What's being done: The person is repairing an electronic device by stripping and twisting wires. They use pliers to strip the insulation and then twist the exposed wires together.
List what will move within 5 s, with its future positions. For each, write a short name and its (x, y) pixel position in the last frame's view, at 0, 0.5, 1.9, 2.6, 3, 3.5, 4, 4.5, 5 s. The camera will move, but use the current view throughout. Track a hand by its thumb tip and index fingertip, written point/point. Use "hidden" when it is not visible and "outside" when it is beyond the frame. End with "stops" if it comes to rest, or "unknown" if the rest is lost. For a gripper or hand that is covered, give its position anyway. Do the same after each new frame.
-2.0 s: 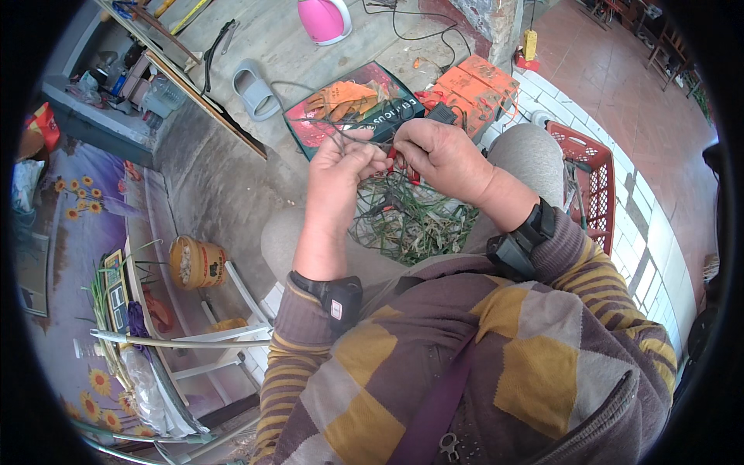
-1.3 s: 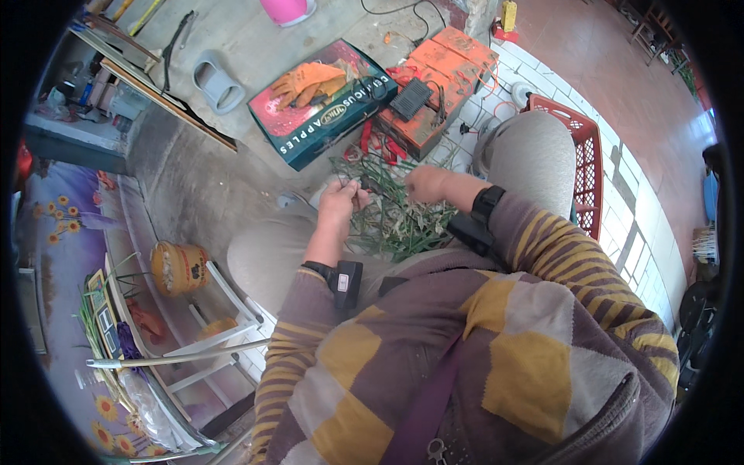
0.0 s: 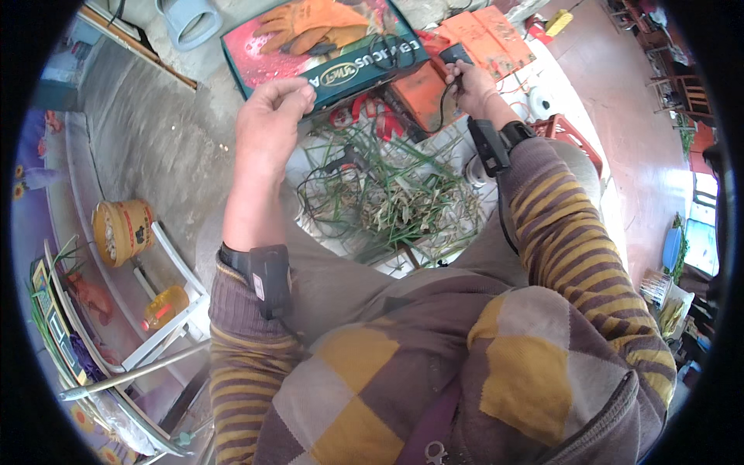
black battery charger: (456, 58) outside (534, 8) (491, 37) (470, 50) (473, 53) (445, 72) (436, 84) (436, 84)
black charger cable with split wire ends: (442, 110) (421, 107) (373, 103) (390, 108) (415, 110) (384, 100) (370, 135) (393, 129) (403, 148)
left hand: (307, 90)/(306, 86) (361, 89)/(365, 93) (356, 142)/(377, 104) (377, 140)/(390, 115) (406, 141)/(413, 116) (381, 117)/(383, 106) (372, 140)/(371, 144) (389, 144)/(388, 143) (397, 159)/(396, 158)
right hand: (457, 62)/(448, 67) (531, 17)/(512, 21) (539, 15)/(522, 12) (492, 41)/(482, 42) (474, 53)/(465, 56) (473, 58)/(461, 64) (432, 82)/(425, 90) (390, 129)/(390, 150) (397, 158)/(407, 168)

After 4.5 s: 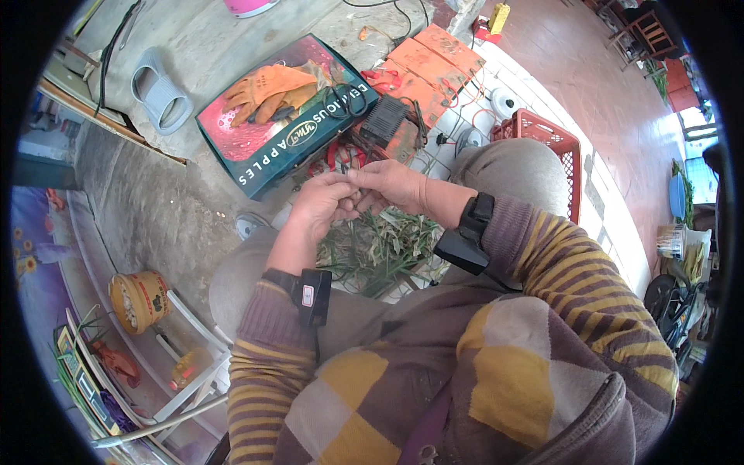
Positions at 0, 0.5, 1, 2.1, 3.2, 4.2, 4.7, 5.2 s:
black charger cable with split wire ends: (351, 174) (363, 188) (359, 181) (357, 172) (345, 130) (351, 135) (354, 139) (354, 140)
left hand: (354, 187)/(354, 186) (364, 199)/(363, 198) (355, 196)/(354, 196) (354, 177)/(358, 181) (339, 138)/(343, 137) (344, 136)/(351, 139) (350, 144)/(351, 147) (349, 146)/(349, 149)
right hand: (352, 174)/(358, 192) (362, 199)/(375, 205) (365, 197)/(375, 194) (366, 173)/(364, 172) (357, 123)/(353, 125) (357, 125)/(351, 128) (363, 133)/(346, 124) (366, 134)/(354, 126)

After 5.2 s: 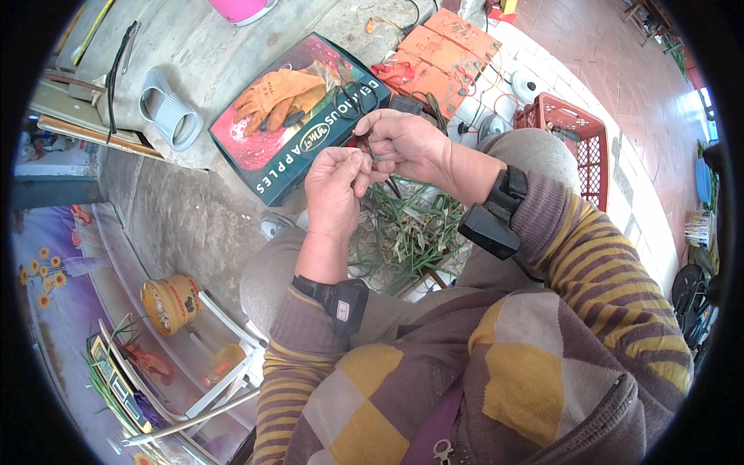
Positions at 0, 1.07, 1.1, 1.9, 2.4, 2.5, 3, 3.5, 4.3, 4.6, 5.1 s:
black charger cable with split wire ends: (363, 146) (378, 180) (378, 181) (366, 155) (362, 149) (362, 146) (367, 148) (395, 173) (396, 173) (393, 172) (388, 169)
black-handled scissors: (348, 92) (348, 92) (348, 92) (348, 93) (379, 82) (398, 72) (426, 178) (416, 177) stops
left hand: (357, 153)/(358, 156) (372, 179)/(382, 183) (372, 179)/(381, 182) (361, 163)/(368, 158) (357, 156)/(363, 153) (357, 152)/(363, 150) (365, 154)/(369, 154) (386, 163)/(388, 162) stops
right hand: (375, 139)/(362, 131) (370, 161)/(358, 160) (370, 161)/(358, 160) (352, 108)/(365, 88) (379, 104)/(383, 104) (401, 108)/(407, 104) (412, 194)/(437, 190) (400, 187)/(427, 194) (402, 186)/(434, 195) (420, 196)/(432, 195) (420, 199)/(425, 201)

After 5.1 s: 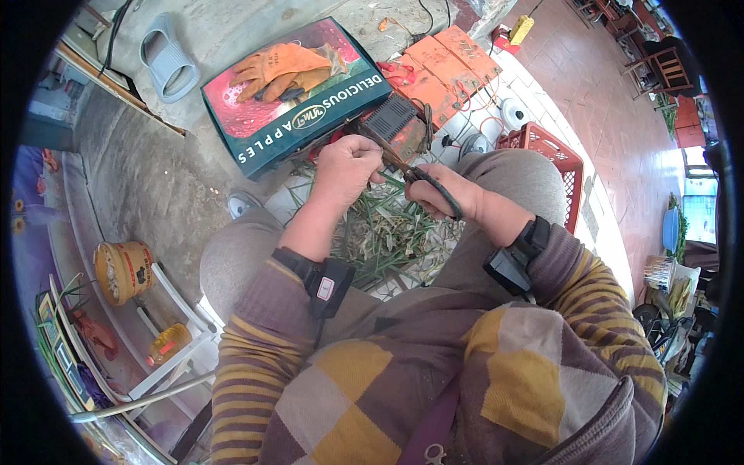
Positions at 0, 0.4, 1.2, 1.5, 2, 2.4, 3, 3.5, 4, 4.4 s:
black charger cable with split wire ends: (382, 159) (378, 161) (339, 134) (340, 128) (351, 126) (358, 119) (355, 120) (341, 104) (349, 107) (350, 124)
black-handled scissors: (410, 172) (417, 172) (366, 78) (351, 81) stops
left hand: (379, 155)/(380, 154) (375, 161)/(377, 163) (332, 139)/(337, 141) (329, 136)/(337, 132) (350, 134)/(353, 136) (357, 130)/(360, 131) (349, 127)/(357, 122) (339, 111)/(340, 110) (329, 104)/(342, 104) (339, 118)/(348, 121)
right hand: (408, 194)/(412, 197) (419, 194)/(428, 196) (368, 86)/(389, 90) (363, 122)/(351, 114) (356, 116)/(355, 121) (359, 105)/(360, 112) (361, 101)/(344, 103) (353, 102)/(343, 106) (364, 96)/(361, 103) (357, 120)/(332, 112)

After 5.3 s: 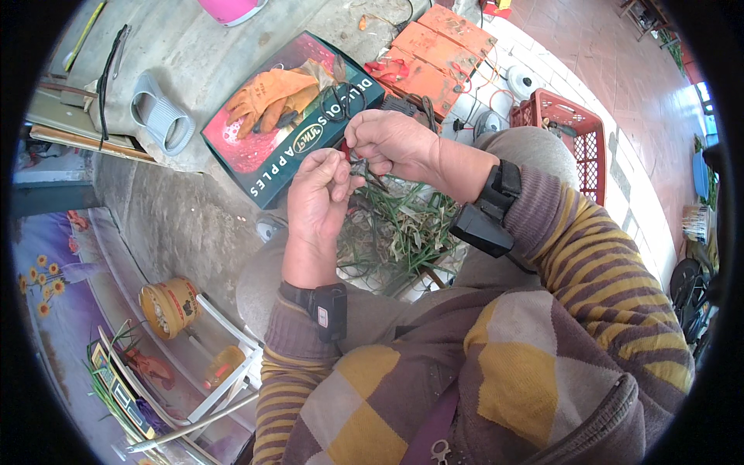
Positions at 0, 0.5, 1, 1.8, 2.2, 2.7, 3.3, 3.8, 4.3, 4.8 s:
black charger cable with split wire ends: (352, 162) (352, 162) (352, 137) (351, 140) (360, 142) stops
left hand: (332, 152)/(338, 154) (325, 152)/(331, 153) (349, 145)/(345, 129) (360, 148)/(360, 148) (362, 149)/(358, 139) (347, 149)/(353, 145) (349, 144)/(355, 142) (354, 147)/(359, 145) stops
right hand: (356, 141)/(353, 140) (364, 140)/(356, 137) (365, 105)/(350, 106) (359, 143)/(355, 139) (364, 139)/(364, 139) (367, 139)/(365, 136) (363, 141)/(362, 138) (361, 142)/(363, 137) (362, 142)/(364, 138) (361, 136)/(361, 134)

